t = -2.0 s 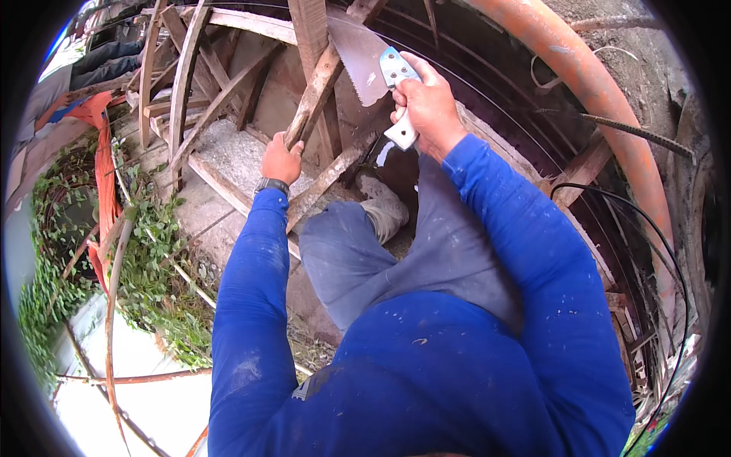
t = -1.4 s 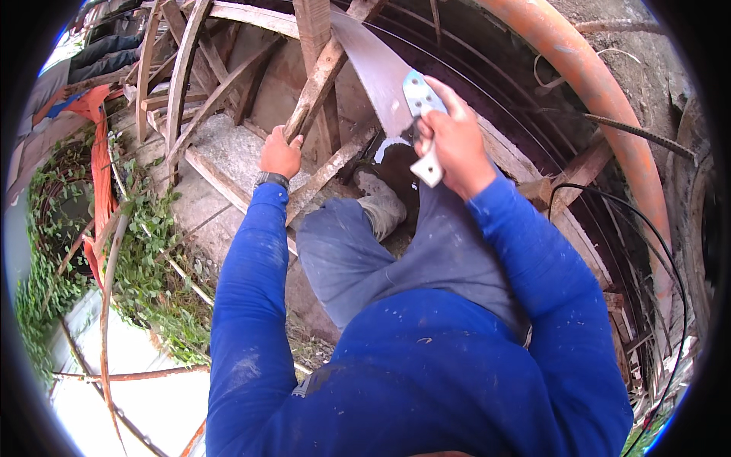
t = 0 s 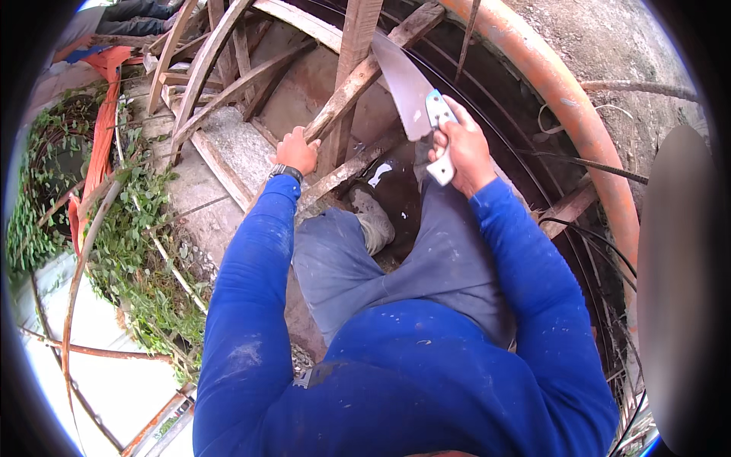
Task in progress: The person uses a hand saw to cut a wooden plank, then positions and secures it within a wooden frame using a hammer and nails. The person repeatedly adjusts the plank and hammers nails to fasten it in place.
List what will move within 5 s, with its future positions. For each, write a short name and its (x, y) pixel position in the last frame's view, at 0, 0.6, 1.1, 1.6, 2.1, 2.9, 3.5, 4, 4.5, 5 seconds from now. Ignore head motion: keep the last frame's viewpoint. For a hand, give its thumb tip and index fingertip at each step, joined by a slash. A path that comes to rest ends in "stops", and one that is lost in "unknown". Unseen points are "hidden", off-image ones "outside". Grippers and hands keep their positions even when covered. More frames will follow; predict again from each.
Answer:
hand saw with blue and white handle: (411, 97) (431, 125) (433, 126) (417, 102) (433, 120) (406, 63) (400, 54) (397, 57) (396, 51) (398, 45)
right hand: (446, 128)/(445, 102) (469, 162)/(462, 129) (468, 160)/(461, 130) (453, 147)/(452, 119) (470, 166)/(468, 137) (434, 94)/(432, 72) (423, 76)/(424, 56) (421, 76)/(421, 57) (419, 67)/(420, 49) (422, 61)/(420, 44)

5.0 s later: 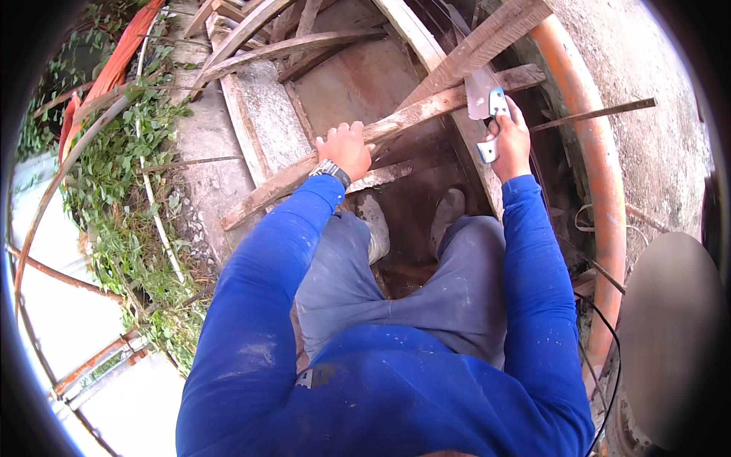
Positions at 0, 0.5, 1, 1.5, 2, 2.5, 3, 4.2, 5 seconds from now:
hand saw with blue and white handle: (481, 88) (497, 164) (492, 147) (479, 118) (476, 108) (478, 100) (479, 91) (483, 131) (483, 116)
right hand: (498, 115)/(501, 96) (516, 223)/(523, 196) (514, 199)/(519, 173) (496, 161)/(503, 136) (492, 148)/(498, 126) (493, 132)/(500, 110) (492, 122)/(499, 102) (502, 177)/(509, 151) (507, 156)/(514, 133)

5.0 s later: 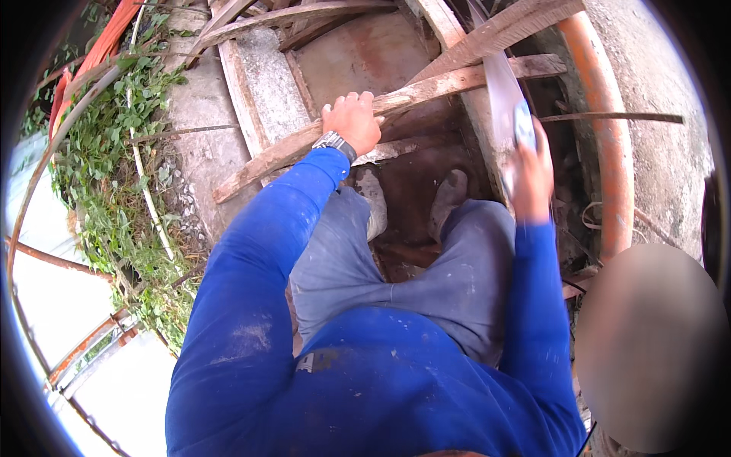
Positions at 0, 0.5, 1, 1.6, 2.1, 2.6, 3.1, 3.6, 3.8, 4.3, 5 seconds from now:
hand saw with blue and white handle: (506, 103) (505, 122) (505, 137) (510, 108) (506, 127) (505, 142) (503, 155) (505, 158) (507, 84) (508, 100) (499, 63)
right hand: (527, 146)/(535, 124) (523, 164)/(533, 139) (519, 190)/(529, 159) (525, 148)/(536, 122) (521, 178)/(532, 150) (519, 197)/(532, 167) (514, 214)/(528, 183) (517, 219)/(529, 189) (520, 125)/(526, 102) (524, 150)/(535, 125) (516, 105)/(522, 82)

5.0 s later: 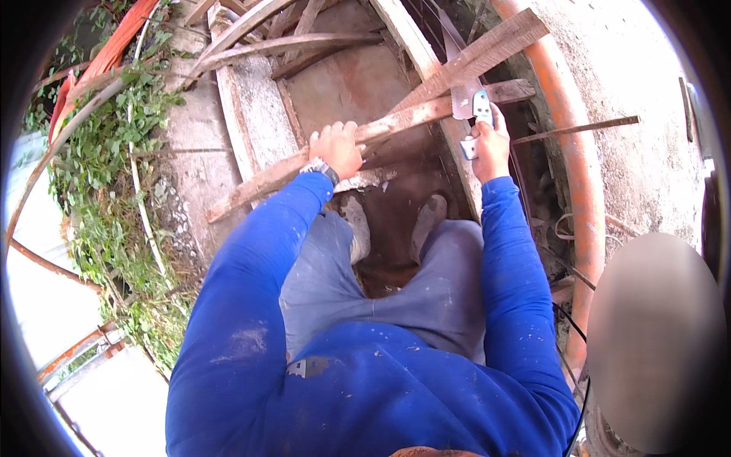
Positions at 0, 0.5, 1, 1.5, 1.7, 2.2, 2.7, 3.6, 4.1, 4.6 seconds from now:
hand saw with blue and white handle: (465, 91) (466, 108) (487, 170) (471, 243) (456, 239) (447, 236) (444, 238) (446, 254) stops
short wooden plank piece: (498, 47) (498, 47) (498, 47) (510, 41) (370, 4) (268, 91) (233, 135) (233, 185) (242, 195) (235, 200)
left hand: (359, 149)/(350, 131) (358, 147)/(351, 130) (357, 151)/(349, 128) (544, 49)/(532, 27) outside (210, 62)/(229, 58) (154, 102)/(194, 75) (175, 125)/(204, 107) (186, 125)/(216, 116) (181, 135)/(214, 122)
right hand: (481, 130)/(487, 108) (480, 142)/(488, 119) (494, 235)/(509, 208) (497, 312)/(505, 289) (488, 312)/(493, 288) (483, 306)/(490, 272) (468, 301)/(477, 264) stops

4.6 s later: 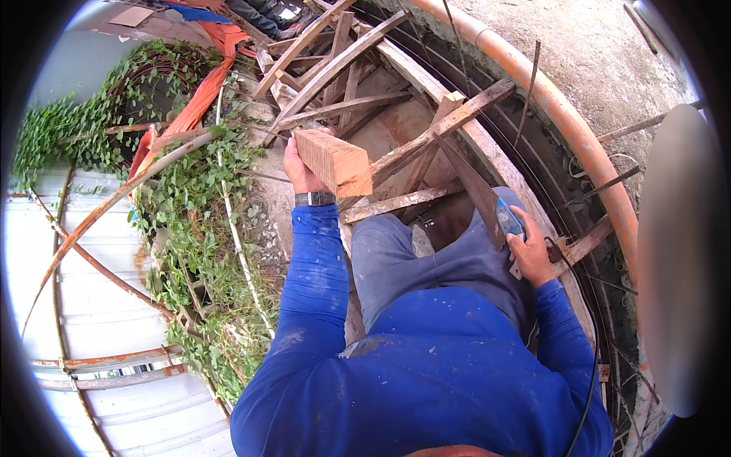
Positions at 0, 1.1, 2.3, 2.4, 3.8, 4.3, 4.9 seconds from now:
hand saw with blue and white handle: (483, 198) (488, 200) (500, 160) (499, 159) (471, 159) (486, 159) (470, 150)
short wooden plank piece: (332, 161) (354, 163) (355, 175) (356, 176) (415, 248) (425, 250) (418, 252)
left hand: (291, 137)/(314, 128) (270, 134)/(283, 126) (277, 145)/(288, 136) (277, 144)/(288, 135) (441, 215)/(454, 164) (459, 223)/(469, 169) (445, 239)/(460, 177)
right hand: (512, 238)/(512, 210) (514, 235)/(513, 210) (533, 241)/(521, 214) (533, 241)/(521, 214) (513, 260)/(492, 237) (508, 259)/(493, 246) (508, 262)/(491, 240)

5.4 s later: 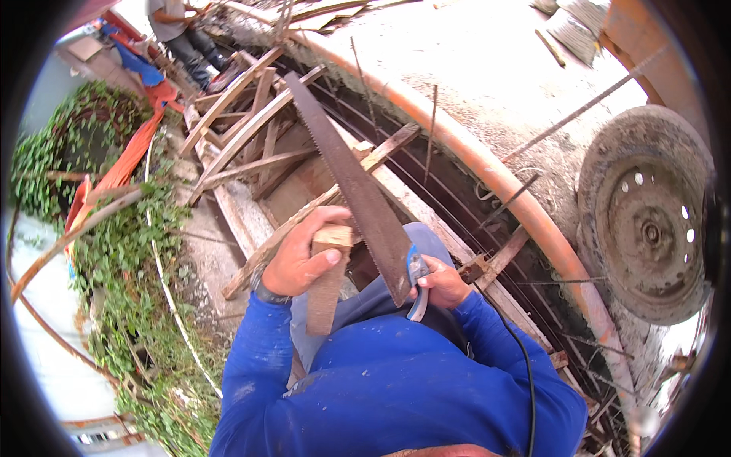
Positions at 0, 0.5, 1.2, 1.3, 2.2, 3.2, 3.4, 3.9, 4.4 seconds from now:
hand saw with blue and white handle: (367, 206) (379, 244) (379, 241) (378, 240) (383, 246) (343, 231) (324, 235) (293, 245) (286, 287)
short wooden plank piece: (327, 280) (292, 237) (286, 254) (277, 248) outside (509, 50) (509, 50) (509, 50) hidden
left hand: (337, 254)/(343, 213) (263, 208)/(259, 175) (260, 216)/(263, 186) (237, 211)/(240, 180) (341, 67)/(319, 28) (327, 258)/(341, 254) (328, 248)/(336, 243) (300, 261)/(302, 254) (285, 304)/(287, 296)
right hand: (421, 281)/(407, 266) (406, 274)/(400, 268) (407, 264)/(400, 258) (407, 264)/(400, 258) (403, 267)/(398, 261) (380, 273)/(374, 265) (361, 274)/(354, 266) (404, 99)/(393, 94) (427, 157)/(415, 147)

